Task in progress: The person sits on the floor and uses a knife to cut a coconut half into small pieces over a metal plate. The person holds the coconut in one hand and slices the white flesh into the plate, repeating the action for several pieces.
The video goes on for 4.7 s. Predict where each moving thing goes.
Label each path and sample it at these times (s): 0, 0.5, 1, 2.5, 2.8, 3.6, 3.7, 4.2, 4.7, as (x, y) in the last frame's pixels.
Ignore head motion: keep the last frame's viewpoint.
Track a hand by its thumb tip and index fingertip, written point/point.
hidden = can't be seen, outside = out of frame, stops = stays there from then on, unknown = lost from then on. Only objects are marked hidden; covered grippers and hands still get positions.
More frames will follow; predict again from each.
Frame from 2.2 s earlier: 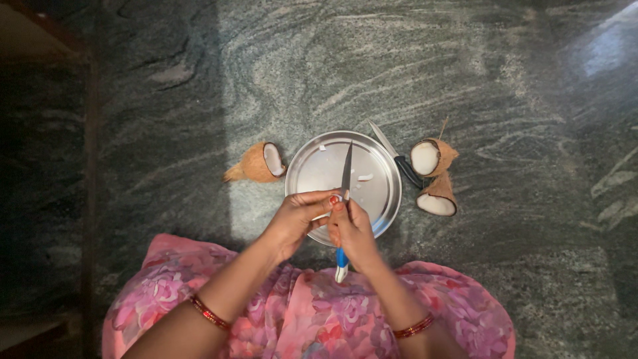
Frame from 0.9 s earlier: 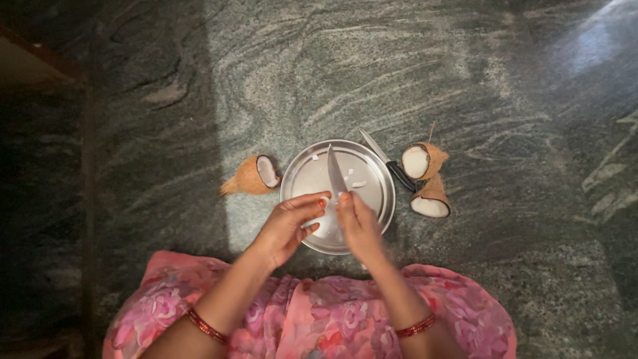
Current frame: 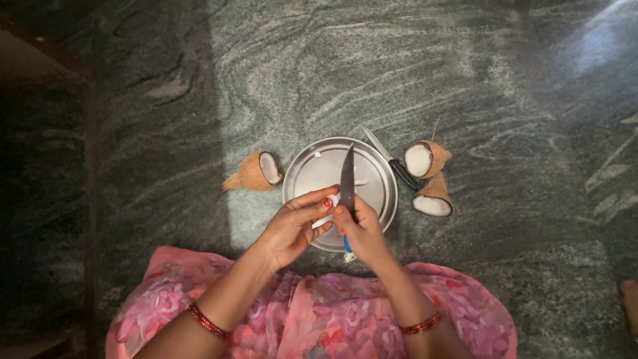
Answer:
blue-handled knife: (347, 199) (345, 198) (340, 197) (348, 184) (340, 190) (336, 190) (339, 189) (389, 181) (374, 184)
left hand: (326, 203)/(336, 192) (327, 202)/(339, 197) (329, 200)/(340, 197) (324, 194)/(327, 187) (327, 197)/(330, 186) (327, 198)/(329, 193) (327, 195)/(327, 194) (322, 190)/(321, 187) (336, 202)/(330, 188)
right hand: (337, 209)/(331, 206) (336, 205)/(327, 205) (338, 202)/(327, 212) (340, 190)/(337, 195) (338, 196)/(330, 201) (340, 193)/(332, 208) (339, 192)/(332, 204) (371, 182)/(380, 184) (359, 190)/(367, 182)

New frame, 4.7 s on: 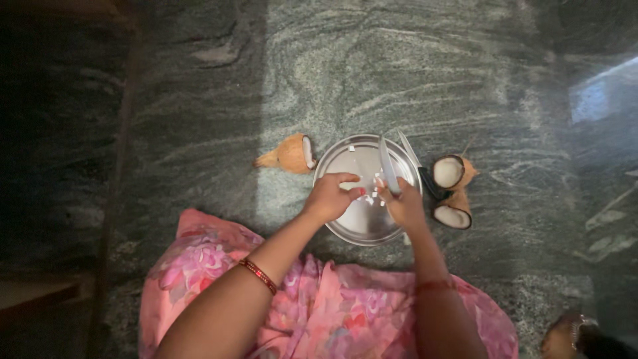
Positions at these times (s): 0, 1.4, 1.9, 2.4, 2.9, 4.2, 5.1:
blue-handled knife: (394, 186) (389, 191) (383, 195) (388, 196) stops
left hand: (363, 190)/(358, 178) (373, 186)/(379, 188) (374, 186)/(379, 190) (371, 188)/(376, 184) (376, 194)/(386, 189) (377, 191)/(387, 188) (374, 186)/(379, 183)
right hand: (380, 189)/(387, 184) (382, 194)/(373, 195) (373, 195)/(367, 200) (375, 195)/(372, 196) (376, 198)/(374, 194) (374, 197)/(375, 191) (376, 192)/(375, 198)

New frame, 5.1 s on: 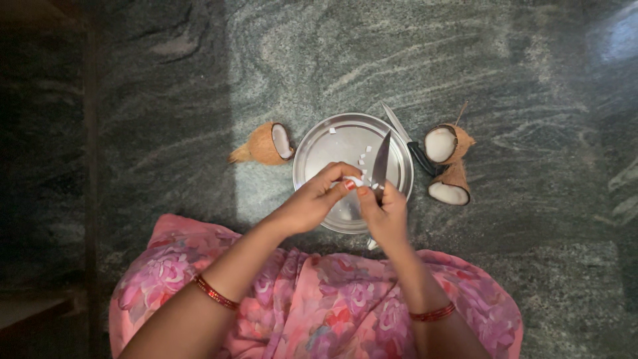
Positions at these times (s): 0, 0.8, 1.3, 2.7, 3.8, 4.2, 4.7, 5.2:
curved strip of white coconut flesh: (354, 181) (357, 182) (354, 183) (354, 186) (354, 178) (361, 187) (363, 189) (357, 186)

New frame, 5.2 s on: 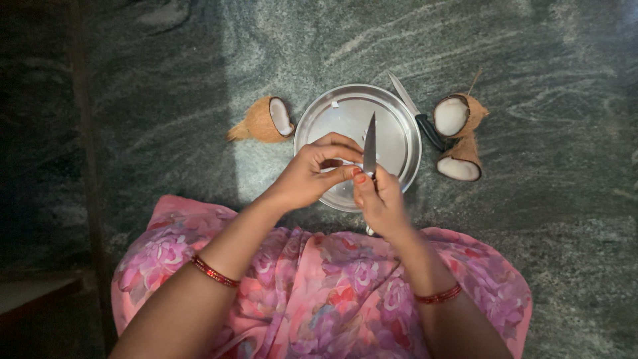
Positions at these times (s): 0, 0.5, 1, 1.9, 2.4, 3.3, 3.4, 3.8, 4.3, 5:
blue-handled knife: (369, 173) (376, 169) (376, 170) (393, 148) (368, 162) (368, 158) (366, 157) (375, 146) (360, 155) (367, 147)
curved strip of white coconut flesh: (357, 167) (362, 172) (365, 174) (340, 146) (350, 156) (356, 156) (354, 155) (357, 145) stops
left hand: (356, 171)/(363, 162) (356, 176)/(364, 167) (355, 175)/(365, 170) (336, 151)/(341, 145) (343, 156)/(350, 152) (351, 162)/(360, 158) (351, 161)/(357, 153) (347, 152)/(353, 140) (350, 150)/(353, 141) (352, 149)/(358, 142)
right hand: (359, 176)/(354, 179) (358, 187)/(359, 167) (360, 180)/(358, 179) (375, 149)/(389, 154) (346, 170)/(356, 163) (358, 164)/(353, 171) (360, 163)/(354, 172) (359, 146)/(363, 155) (360, 147)/(351, 163) (354, 149)/(351, 148)

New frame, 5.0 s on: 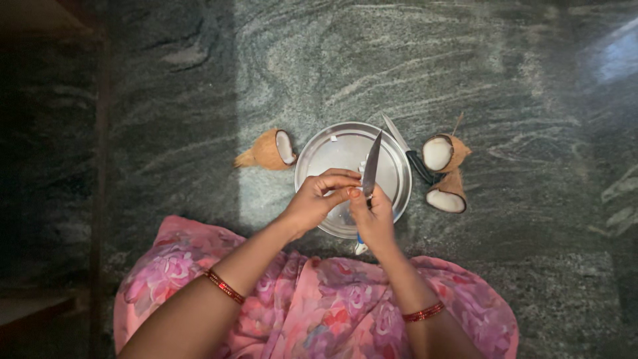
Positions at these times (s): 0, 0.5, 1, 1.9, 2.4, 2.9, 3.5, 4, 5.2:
blue-handled knife: (368, 191) (360, 192) (371, 190) (381, 193) (395, 189) (380, 202) (355, 202) (338, 185) (403, 161)
curved strip of white coconut flesh: (359, 188) (360, 187) (361, 185) hidden hidden hidden hidden (343, 171) hidden
left hand: (354, 192)/(360, 186) (354, 188)/(356, 185) (351, 189)/(360, 182) (368, 189)/(373, 183) (366, 191)/(372, 184) (368, 198)/(376, 193) (340, 181)/(349, 159) (337, 184)/(342, 170) (356, 130)/(360, 124)
right hand: (356, 193)/(353, 191) (357, 184)/(351, 203) (353, 191)/(353, 188) (372, 187)/(369, 195) (380, 195)/(382, 193) (377, 188)/(371, 203) (337, 189)/(344, 195) (333, 189)/(332, 187) (381, 157)/(391, 152)

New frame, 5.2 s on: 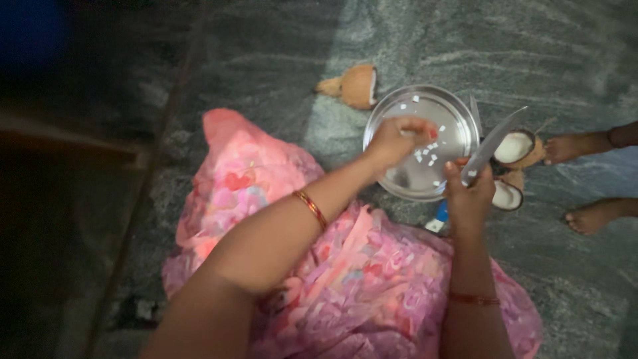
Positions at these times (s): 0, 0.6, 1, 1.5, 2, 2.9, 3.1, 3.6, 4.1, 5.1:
blue-handled knife: (469, 175) (445, 153) (448, 151) (446, 149) (438, 152) (447, 165) (436, 174) (449, 190) (425, 185) (408, 213)
coconut half with pointed husk tuft: (357, 87) (357, 87) (357, 87) (357, 87) (357, 87) (345, 88) (353, 52) (360, 82) (367, 77) (374, 81)
left hand: (442, 128)/(445, 125) (445, 142)/(447, 141) (438, 147)/(441, 144) (432, 145)/(436, 144) (433, 146)/(434, 148) (359, 86)/(336, 65) (348, 39)/(359, 42) (332, 52)/(360, 45) (333, 38)/(377, 34) (369, 37)/(383, 44)
right hand: (450, 163)/(459, 162) (433, 151)/(434, 149) (443, 151)/(433, 148) (443, 149)/(431, 155) (443, 149)/(426, 165) (439, 165)/(443, 157) (438, 178)/(446, 152) (441, 195)/(447, 179) (427, 215)/(428, 182) (418, 236)/(413, 193)

